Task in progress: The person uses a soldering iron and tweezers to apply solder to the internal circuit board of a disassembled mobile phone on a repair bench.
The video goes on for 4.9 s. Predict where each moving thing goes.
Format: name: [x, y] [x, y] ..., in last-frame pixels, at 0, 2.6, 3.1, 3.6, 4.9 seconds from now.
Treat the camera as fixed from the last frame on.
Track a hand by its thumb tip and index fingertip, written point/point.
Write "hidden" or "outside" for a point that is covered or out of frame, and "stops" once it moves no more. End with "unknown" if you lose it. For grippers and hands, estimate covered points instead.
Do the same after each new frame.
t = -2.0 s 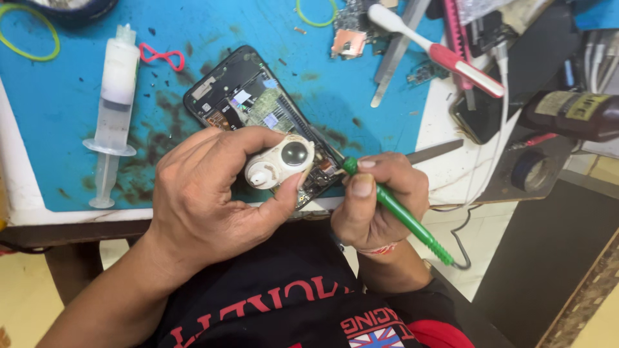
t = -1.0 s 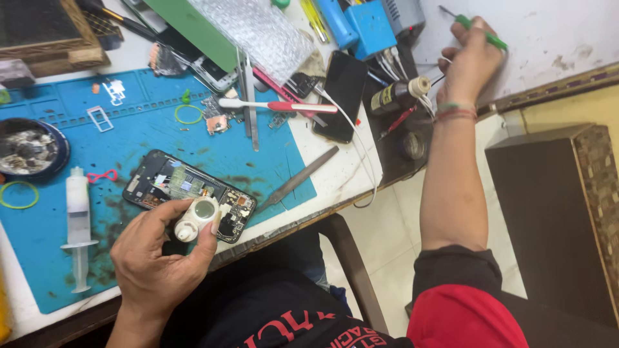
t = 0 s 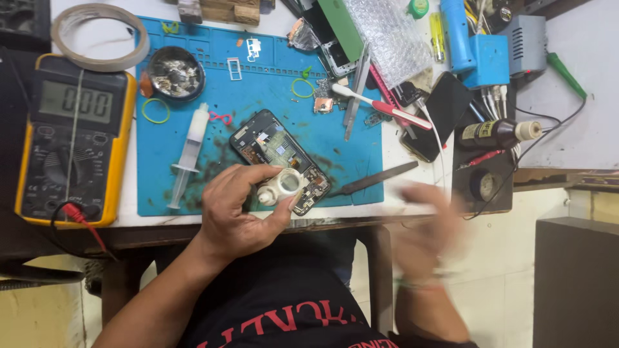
white magnifying loupe: [280, 187] [212, 210] [218, 211] [224, 204] [274, 176]
dark grey soldering iron: hidden hidden [11, 59] hidden [346, 221]
left hand: [292, 196]/[277, 170] [222, 216]/[204, 194] [225, 216]/[208, 194] [232, 208]/[216, 186] [284, 183]/[269, 160]

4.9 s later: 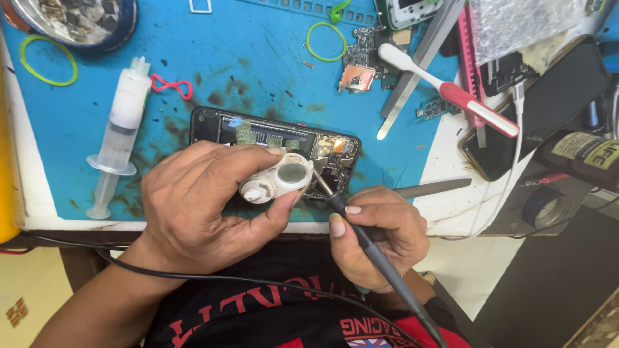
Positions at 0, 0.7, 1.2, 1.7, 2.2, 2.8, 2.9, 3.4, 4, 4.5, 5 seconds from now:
white magnifying loupe: [278, 179] [279, 173] [280, 169] [281, 167] stops
dark grey soldering iron: [372, 251] [360, 241] [358, 236] [355, 233] stops
left hand: [292, 188]/[272, 154] [296, 182]/[273, 146] [300, 176]/[276, 142] [301, 176]/[276, 141] [301, 171]/[275, 139] stops
right hand: [337, 217]/[357, 210] [322, 210]/[344, 202] [320, 209]/[341, 199] stops

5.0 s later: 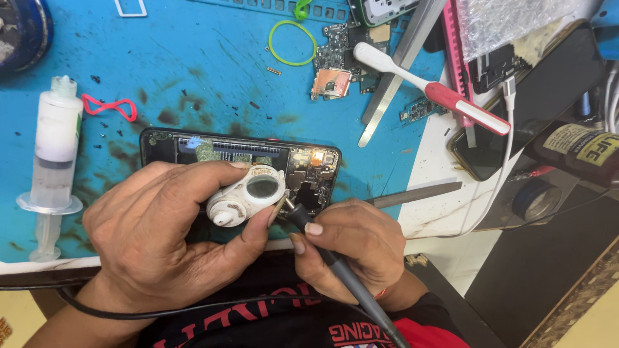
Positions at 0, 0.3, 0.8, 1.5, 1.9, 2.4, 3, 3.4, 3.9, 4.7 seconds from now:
dark grey soldering iron: [333, 259] [330, 259] [329, 259] [330, 259] [331, 260] [330, 259] [329, 258] [330, 259] [329, 259] [343, 274]
right hand: [294, 237]/[313, 227] [294, 237]/[310, 228] [293, 236]/[312, 226] [294, 240]/[312, 226] [294, 239]/[313, 228] [294, 238]/[312, 227] [292, 236]/[311, 226] [293, 238]/[312, 226] [293, 237]/[312, 226] [308, 239]/[331, 235]

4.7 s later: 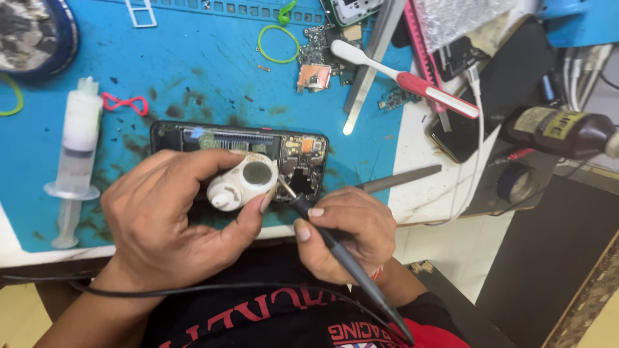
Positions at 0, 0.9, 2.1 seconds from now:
white magnifying loupe: [243, 183] [234, 211] [232, 219]
dark grey soldering iron: [336, 246] [367, 253] [398, 284]
left hand: [264, 187]/[233, 155] [254, 220]/[228, 194] [252, 226]/[227, 198]
right hand: [303, 218]/[322, 210] [355, 229]/[353, 224] [396, 269]/[399, 244]

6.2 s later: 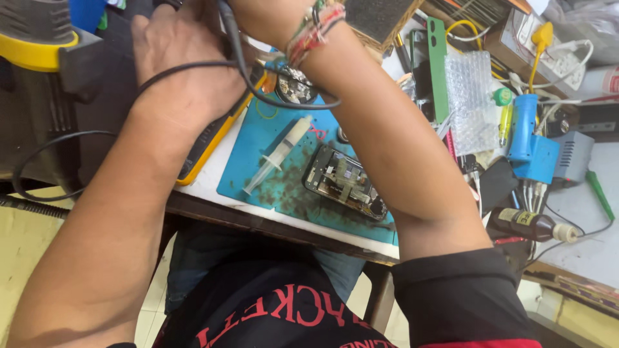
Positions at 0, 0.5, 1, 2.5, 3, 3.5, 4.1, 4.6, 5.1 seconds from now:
dark grey soldering iron: hidden hidden [444, 57] [308, 52] [312, 44] [314, 49] [314, 50] [312, 52] [308, 55]
thin metal scalpel: hidden hidden hidden hidden [346, 82] [355, 88] [356, 92] [357, 93] [346, 96]
left hand: [241, 44]/[217, 29] [241, 45]/[216, 17] [241, 36]/[211, 6] [317, 113]/[293, 72] stops

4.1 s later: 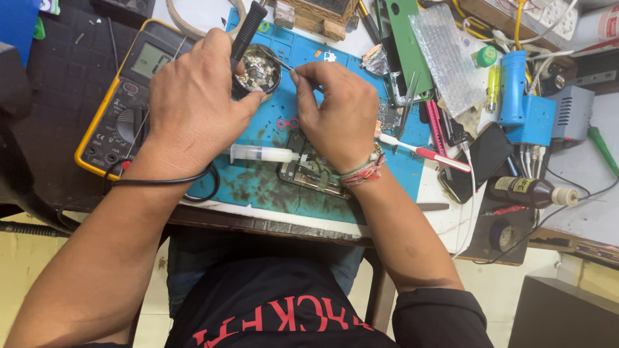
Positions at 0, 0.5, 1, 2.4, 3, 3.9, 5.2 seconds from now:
dark grey soldering iron: [247, 34] [244, 36] [240, 39] [229, 50] [226, 56] [219, 49] [322, 157]
thin metal scalpel: [295, 72] [298, 73] [287, 78] [291, 83] [291, 85] [329, 92] [374, 203]
left hand: [261, 96]/[228, 66] [261, 95]/[228, 65] [262, 95]/[228, 61] [257, 98]/[228, 61] [254, 100]/[227, 62] [260, 95]/[224, 50] [338, 167]/[338, 168]
right hand: [297, 76]/[301, 75] [299, 75]/[305, 75] [287, 79]/[291, 76] [292, 85]/[299, 86] [293, 90]/[301, 89] [333, 101]/[341, 94] [367, 208]/[374, 195]

